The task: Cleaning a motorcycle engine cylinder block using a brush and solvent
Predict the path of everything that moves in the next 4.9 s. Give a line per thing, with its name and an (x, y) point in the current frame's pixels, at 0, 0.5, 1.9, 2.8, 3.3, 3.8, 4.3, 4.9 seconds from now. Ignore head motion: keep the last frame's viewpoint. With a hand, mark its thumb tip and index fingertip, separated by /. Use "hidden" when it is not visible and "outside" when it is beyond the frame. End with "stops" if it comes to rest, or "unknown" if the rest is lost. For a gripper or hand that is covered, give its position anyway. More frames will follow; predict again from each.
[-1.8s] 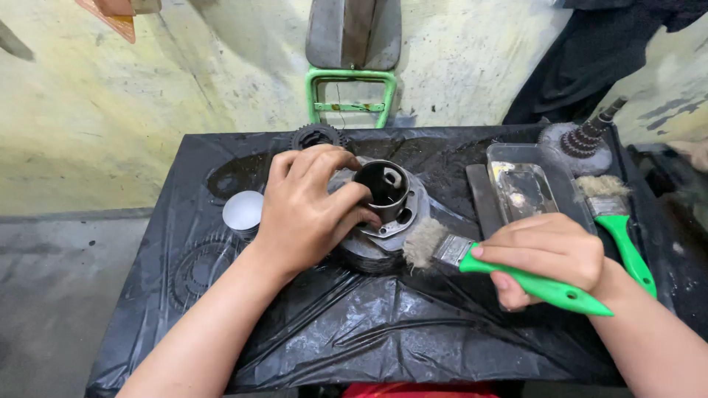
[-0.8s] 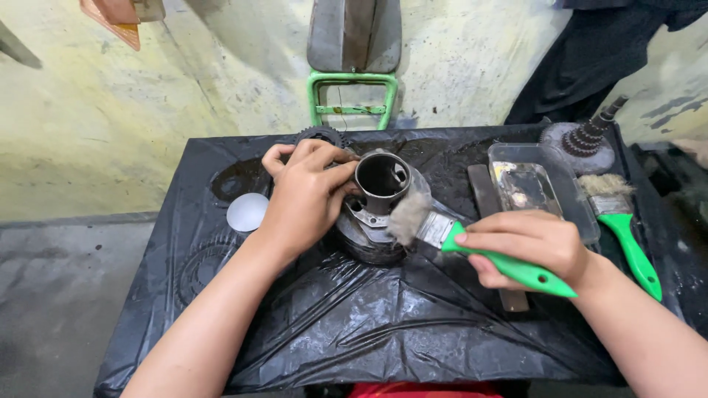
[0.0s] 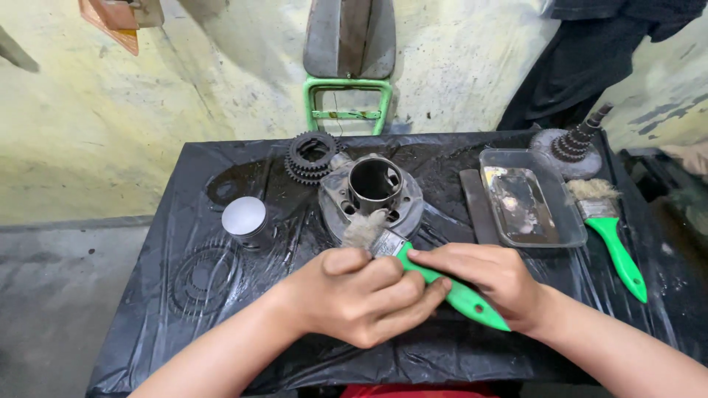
green-handled paintbrush: (420, 269) (387, 269) (307, 207) (324, 208) (309, 184) (302, 175) (303, 176) (314, 195)
metal engine cylinder block: (372, 206) (372, 206) (395, 206) stops
left hand: (422, 295)/(441, 281) (402, 273)/(402, 261) (312, 209)/(295, 187) (324, 210)/(312, 196) (312, 187)/(295, 170) (303, 178)/(286, 160) (303, 176)/(287, 164) (316, 198)/(301, 186)
right hand: (436, 289)/(415, 257) (447, 233)/(427, 219) (427, 188)/(428, 195) (422, 207)/(398, 154) (414, 209)/(396, 147) (416, 206)/(394, 145) (416, 197)/(387, 140) (416, 199)/(391, 147)

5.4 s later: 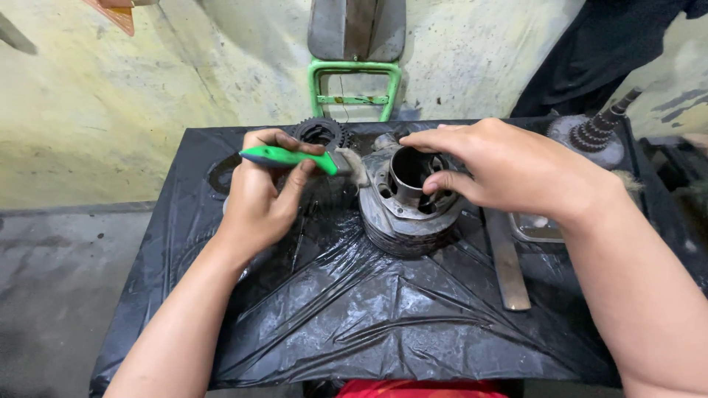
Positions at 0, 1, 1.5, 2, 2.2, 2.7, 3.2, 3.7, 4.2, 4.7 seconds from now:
green-handled paintbrush: (310, 161) (329, 204) (338, 223) (362, 262) (338, 231) (331, 229) (349, 250) (342, 242) (342, 241) (326, 223)
metal engine cylinder block: (409, 197) (410, 195) (411, 194) (409, 193) (410, 195) (415, 195) (425, 194) (409, 192) stops
left hand: (309, 163)/(291, 145) (334, 209)/(311, 190) (346, 234)/(325, 220) (376, 282)/(354, 280) (351, 243)/(333, 244) (344, 237)/(326, 236) (365, 257)/(343, 261) (356, 248)/(333, 249) (356, 248)/(330, 253) (338, 227)/(313, 225)
right hand: (428, 189)/(403, 143) (429, 189)/(404, 142) (427, 190)/(395, 139) (420, 198)/(400, 135) (420, 198)/(402, 125) (416, 191)/(421, 105) (454, 191)/(397, 152) (422, 194)/(401, 129) (416, 193)/(402, 125) (435, 194)/(399, 134)

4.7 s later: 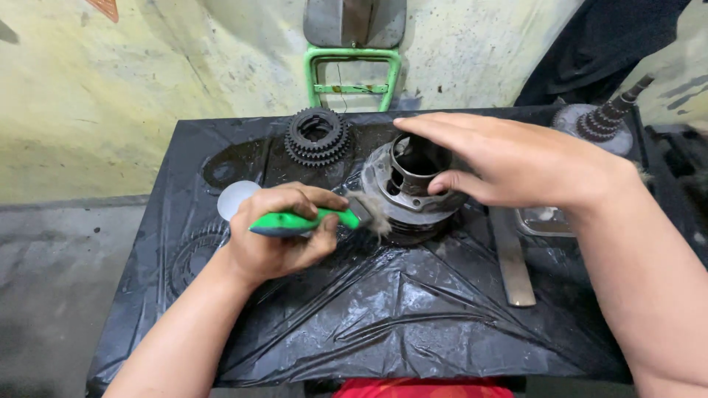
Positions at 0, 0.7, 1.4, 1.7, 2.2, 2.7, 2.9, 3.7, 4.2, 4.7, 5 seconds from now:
green-handled paintbrush: (325, 219) (332, 215) (331, 215) (321, 185) (333, 212) (333, 196) (329, 191) (338, 212) (316, 182) stops
metal engine cylinder block: (413, 188) (414, 187) (414, 181) (415, 180) (418, 179) (425, 178) (427, 180) (422, 180) stops
left hand: (338, 223)/(313, 221) (339, 222)/(314, 207) (338, 225)/(308, 210) (325, 190)/(305, 176) (337, 222)/(314, 210) (334, 202)/(310, 188) (329, 193)/(307, 183) (343, 220)/(325, 209) (316, 188)/(302, 185) (318, 193)/(302, 193) (309, 186)/(298, 184)
right hand: (438, 187)/(401, 124) (417, 186)/(408, 108) (402, 177)/(405, 82) (408, 180)/(411, 65) (421, 175)/(402, 107) (422, 173)/(420, 77) (462, 190)/(429, 72) (424, 179)/(420, 80) (439, 179)/(407, 124) stops

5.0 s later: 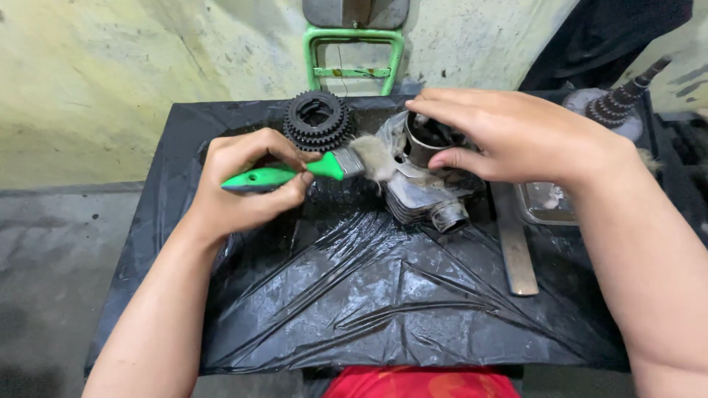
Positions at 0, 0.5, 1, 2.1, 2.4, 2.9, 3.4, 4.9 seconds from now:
green-handled paintbrush: (312, 170) (316, 196) (330, 201) (322, 194) (321, 187) (318, 187) (321, 189) (324, 188)
left hand: (308, 174)/(296, 172) (316, 197)/(298, 196) (330, 208)/(318, 205) (325, 196)/(304, 197) (324, 188)/(304, 191) (320, 189)/(304, 190) (325, 194)/(306, 193) (329, 197)/(309, 193)
right hand: (440, 169)/(412, 105) (438, 166)/(396, 108) (437, 167)/(403, 111) (437, 166)/(406, 111) (436, 167)/(404, 112) (433, 165)/(405, 116) (433, 168)/(404, 114) (462, 143)/(400, 112)

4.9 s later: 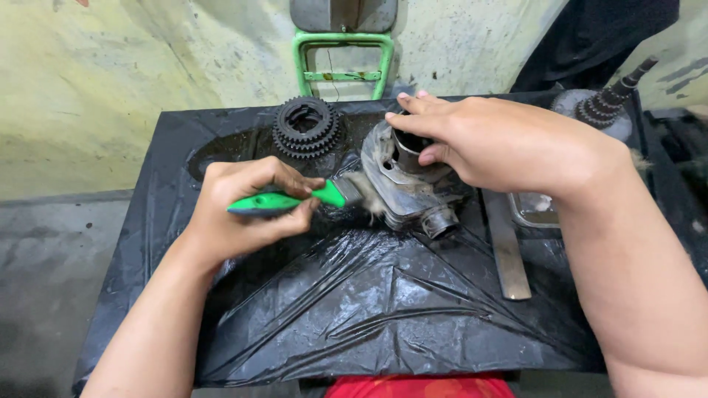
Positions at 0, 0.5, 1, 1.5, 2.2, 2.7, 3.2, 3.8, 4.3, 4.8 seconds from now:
green-handled paintbrush: (312, 198) (319, 200) (321, 200) (329, 214) (330, 235) (324, 228) (358, 281) (365, 276) (366, 276) (369, 281)
left hand: (317, 206)/(297, 203) (324, 208)/(305, 195) (328, 211)/(309, 196) (334, 223)/(319, 207) (348, 253)/(333, 237) (335, 228)/(316, 229) (367, 290)/(346, 290) (376, 295)/(342, 304) (382, 291)/(346, 310) (388, 299)/(353, 319)
right hand: (451, 148)/(389, 118) (429, 158)/(388, 116) stops

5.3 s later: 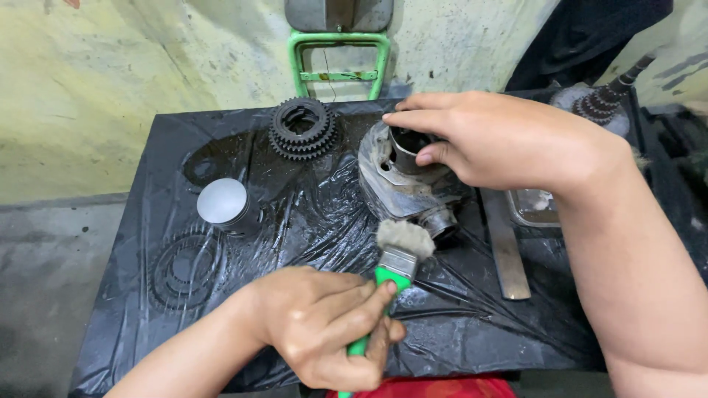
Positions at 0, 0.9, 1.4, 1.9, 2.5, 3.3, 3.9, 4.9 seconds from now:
green-handled paintbrush: (384, 296) (364, 286) (331, 235) (304, 189) (329, 228) (315, 201) (329, 223) (311, 204)
left hand: (403, 328)/(367, 338) (385, 308)/(348, 323) (336, 255)/(323, 240) (310, 201)/(272, 182) (330, 247)/(308, 233) (316, 209)/(281, 201) (329, 231)/(295, 217) (313, 207)/(276, 193)
right hand: (421, 158)/(386, 118) (422, 156)/(385, 117) (420, 158)/(385, 117) (421, 158)/(382, 119) (420, 159)/(385, 122) (421, 157)/(384, 118) (421, 157)/(384, 118) (397, 172)/(440, 120)

